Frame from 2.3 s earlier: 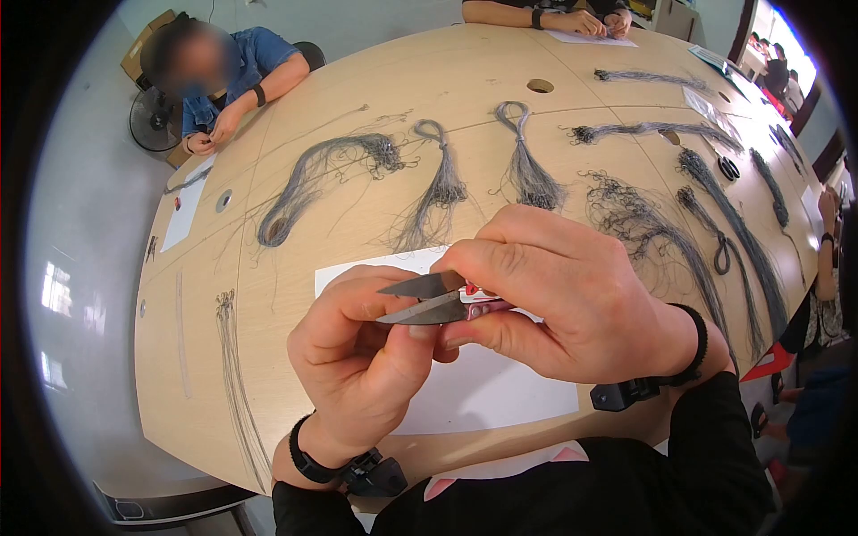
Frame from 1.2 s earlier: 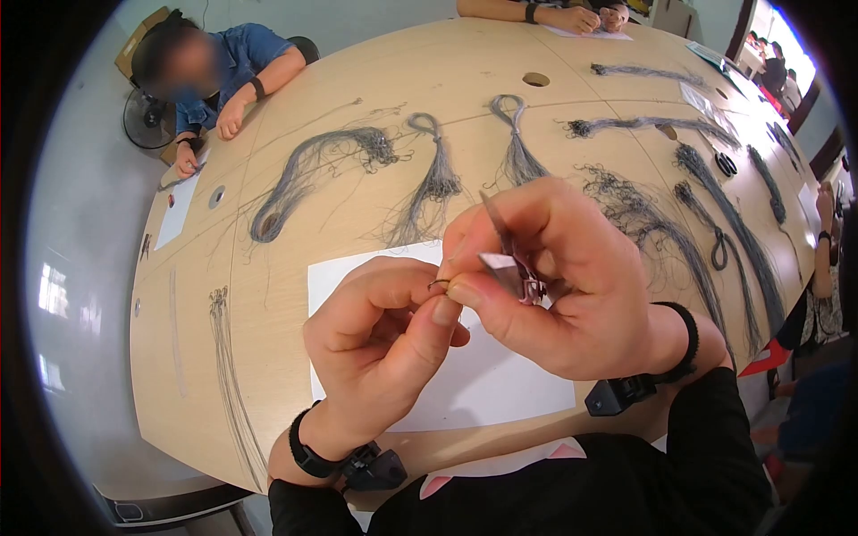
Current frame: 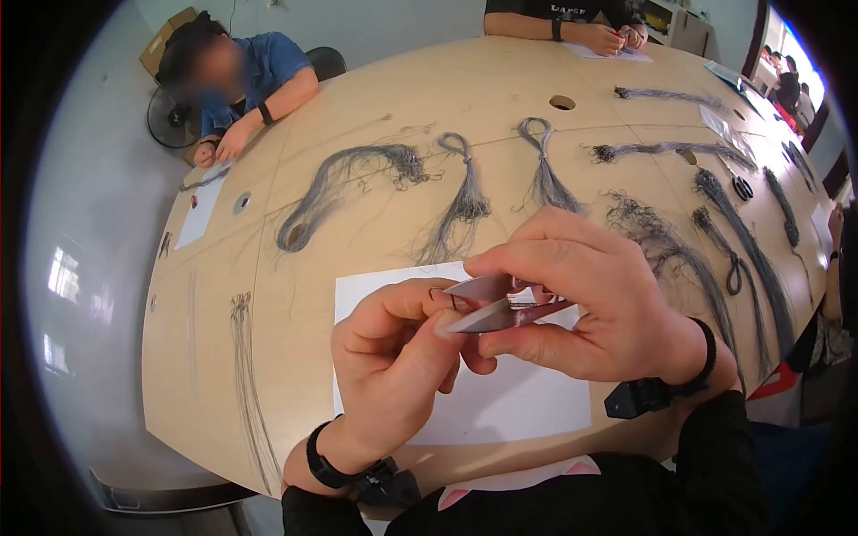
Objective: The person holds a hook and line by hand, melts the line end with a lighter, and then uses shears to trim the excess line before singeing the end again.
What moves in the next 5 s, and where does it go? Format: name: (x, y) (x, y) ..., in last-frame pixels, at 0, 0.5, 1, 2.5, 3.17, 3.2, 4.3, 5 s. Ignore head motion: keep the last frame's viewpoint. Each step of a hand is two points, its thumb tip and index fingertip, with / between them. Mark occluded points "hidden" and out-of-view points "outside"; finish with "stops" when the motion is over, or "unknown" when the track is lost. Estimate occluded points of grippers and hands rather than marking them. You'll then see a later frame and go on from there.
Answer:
pink-handled thread shears: (516, 306) (548, 283) (627, 247) (623, 254) (576, 279) (578, 279) (615, 277) (628, 280)
fishing hook with line: (449, 297) (466, 313) hidden (480, 305) (470, 311) (470, 311) hidden (478, 308)
left hand: (444, 319)/(451, 306) (450, 337)/(463, 309) (450, 339)/(468, 310) (477, 331)/(482, 314) (452, 326)/(456, 315) (453, 327)/(457, 316) (458, 329)/(469, 300) (477, 331)/(468, 315)
right hand: (496, 349)/(488, 265) (494, 356)/(485, 272) (501, 350)/(492, 276) (503, 331)/(515, 280) (503, 363)/(480, 256) (503, 363)/(481, 257) (503, 352)/(483, 267) (523, 326)/(500, 275)

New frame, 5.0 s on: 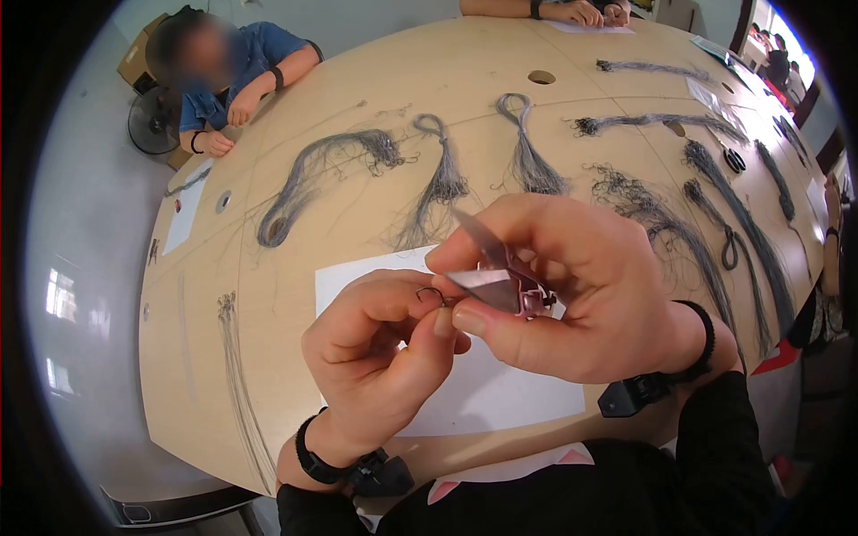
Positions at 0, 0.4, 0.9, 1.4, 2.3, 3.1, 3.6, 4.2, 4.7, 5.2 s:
pink-handled thread shears: (519, 281) (515, 287) (515, 255) (482, 248) (473, 241) stops
fishing hook with line: (440, 296) (466, 293) (455, 285) (387, 255) (402, 263) (383, 246) (397, 256) (421, 264) (428, 269) (430, 270)
white and red lighter: (491, 283) (491, 283) (491, 283) (491, 283) (461, 295) (328, 329) (316, 337) (326, 357) (306, 371) (272, 396)
left hand: (441, 322)/(428, 305) (458, 325)/(453, 308) (447, 313)/(454, 299) (376, 273)/(399, 277) (393, 289)/(397, 280) (379, 274)/(390, 253) (389, 282)/(405, 271) (413, 291)/(422, 278) (419, 296)/(426, 281) (427, 307)/(428, 283)
right hand: (487, 316)/(457, 259) (481, 308)/(479, 261) (507, 283)/(484, 237) (503, 253)/(509, 232) (484, 287)/(491, 275) (496, 167)/(470, 278) (496, 171)/(474, 295) (487, 187)/(485, 303) (474, 227)/(496, 314) (474, 227)/(480, 315)

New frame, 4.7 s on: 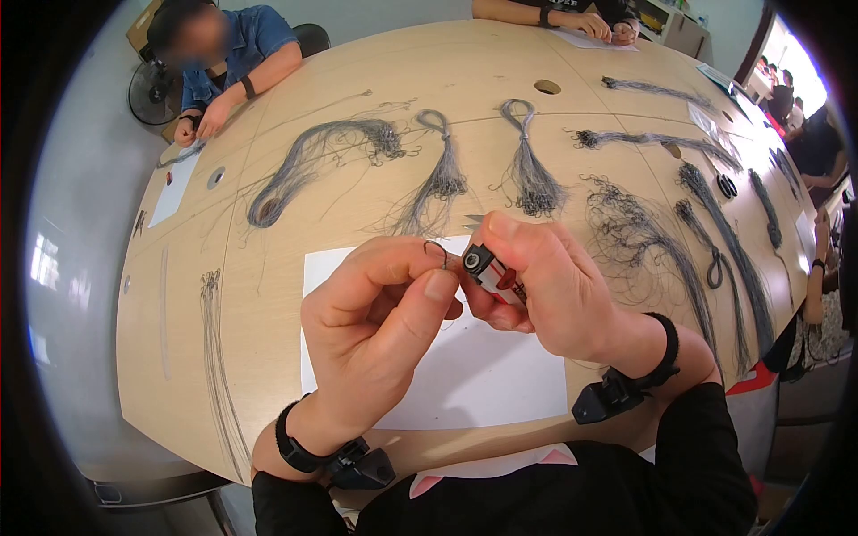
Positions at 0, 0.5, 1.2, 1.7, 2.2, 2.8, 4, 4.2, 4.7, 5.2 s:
pink-handled thread shears: (477, 218) (477, 218) (477, 218) (477, 218) (477, 218) (477, 218) (477, 218) (477, 218) (479, 217) (531, 249)
fishing hook with line: (444, 253) (445, 255) (452, 257) (447, 257) (476, 274) (461, 265) (412, 228) (415, 233) (424, 244) (444, 256)
white and red lighter: (497, 277) (516, 280) (546, 245) (573, 233) (553, 284) (551, 278) (482, 250) (468, 251) (476, 252) (476, 252)
left hand: (433, 280)/(441, 266) (439, 291)/(442, 268) (445, 289)/(448, 276) (440, 289)/(443, 276) (460, 299)/(464, 287) (453, 294)/(450, 279) (400, 255)/(415, 247) (405, 261)/(415, 250) (414, 274)/(421, 258) (436, 281)/(440, 269)
right hand: (495, 216)/(506, 303) (497, 215)/(491, 303) (479, 271)/(469, 250) (493, 261)/(490, 246) (491, 298)/(498, 273) (499, 286)/(495, 267) (486, 269)/(499, 254) (489, 258)/(499, 248) (508, 227)/(506, 224) (487, 276)/(476, 252)

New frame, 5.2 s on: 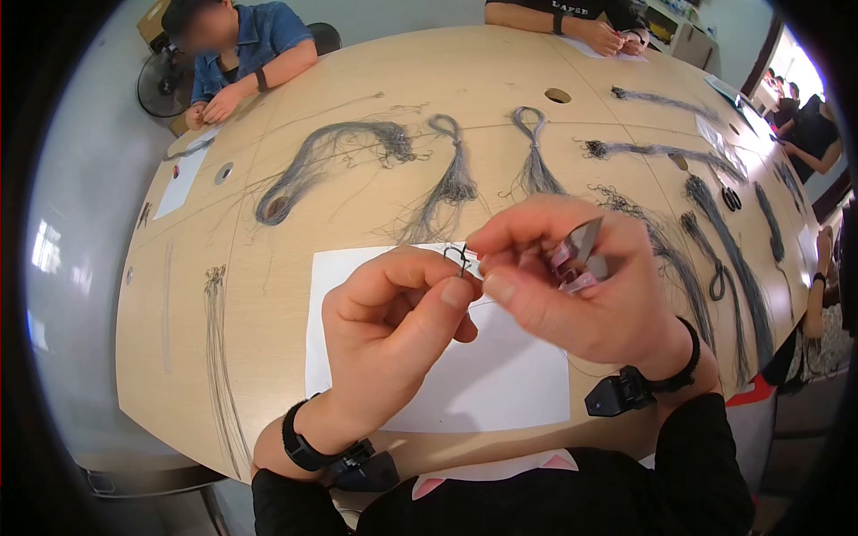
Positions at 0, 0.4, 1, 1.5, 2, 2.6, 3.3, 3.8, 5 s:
pink-handled thread shears: (576, 263) (578, 275) (534, 270) (510, 289) (545, 282) (550, 282) (551, 277) (598, 271) (580, 298)
fishing hook with line: (463, 261) (490, 278) (448, 256) (468, 270) (476, 274) (471, 271) (456, 263) (478, 278) (504, 289)
left hand: (453, 285)/(457, 274) (479, 307)/(483, 296) (436, 285)/(454, 270) (454, 295)/(464, 278) (460, 300)/(470, 281) (458, 301)/(468, 282) (457, 298)/(465, 276) (470, 306)/(468, 291) (483, 317)/(485, 301)
right hand: (504, 283)/(494, 259) (513, 286)/(507, 276) (518, 293)/(490, 204) (492, 318)/(474, 193) (501, 319)/(477, 206) (502, 317)/(476, 216) (500, 316)/(476, 230) (516, 302)/(492, 231) (525, 298)/(519, 249)

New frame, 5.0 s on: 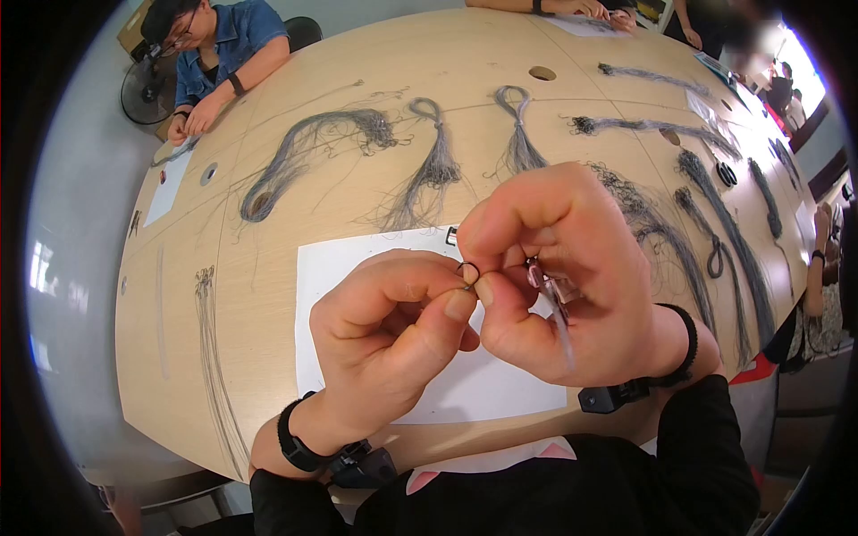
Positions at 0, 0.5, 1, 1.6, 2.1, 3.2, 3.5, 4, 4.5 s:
pink-handled thread shears: (546, 287) (559, 283) (552, 288) (517, 343) (559, 274) (539, 294) (518, 242) (480, 267) (478, 272)
fishing hook with line: (476, 275) (447, 253) (452, 260) (446, 259) (457, 268) (453, 267) (416, 252) (409, 246) (425, 258)
left hand: (456, 306)/(457, 288) (431, 282)/(447, 272) (439, 291)/(447, 276) (429, 294)/(440, 281) (442, 300)/(448, 291) (442, 286)/(433, 280) (414, 291)/(409, 272) (394, 277)/(395, 264) (417, 295)/(418, 274)
right hand: (501, 284)/(486, 230) (506, 270)/(494, 244) (504, 274)/(494, 262) (479, 291)/(455, 279) (499, 269)/(485, 232) (484, 284)/(475, 244) (498, 273)/(476, 228) (485, 282)/(438, 180) (499, 282)/(435, 187)

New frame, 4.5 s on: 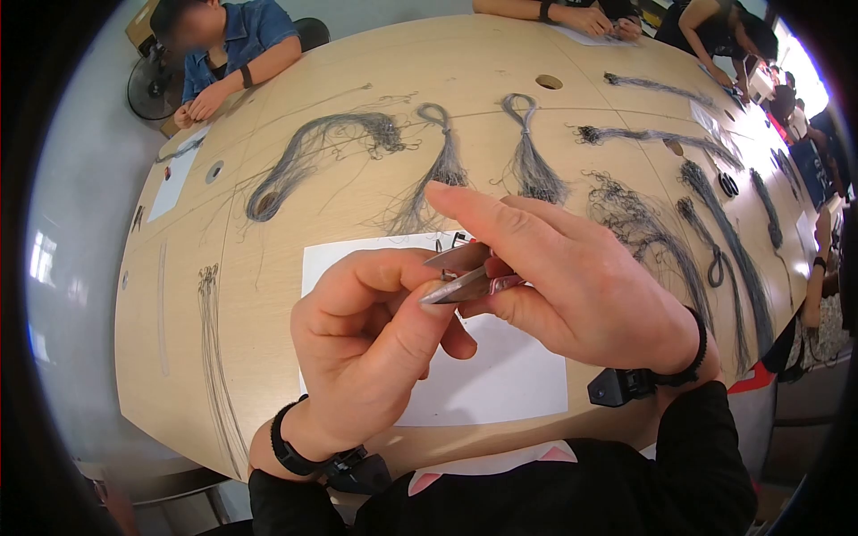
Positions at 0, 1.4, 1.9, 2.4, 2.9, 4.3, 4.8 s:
pink-handled thread shears: (491, 276) (482, 282) (482, 282) (481, 283) (482, 284) (560, 300) (552, 304)
fishing hook with line: (441, 261) (433, 261) (431, 262) (428, 264) (426, 265) (475, 277) (472, 279)
left hand: (433, 297)/(434, 276) (426, 289)/(422, 281) (421, 289)/(416, 281) unknown
right hand: (509, 287)/(452, 193) (494, 292)/(446, 222) (492, 295)/(445, 229) (491, 298)/(445, 233) (488, 296)/(447, 244) (497, 294)/(514, 262) (498, 299)/(504, 269)

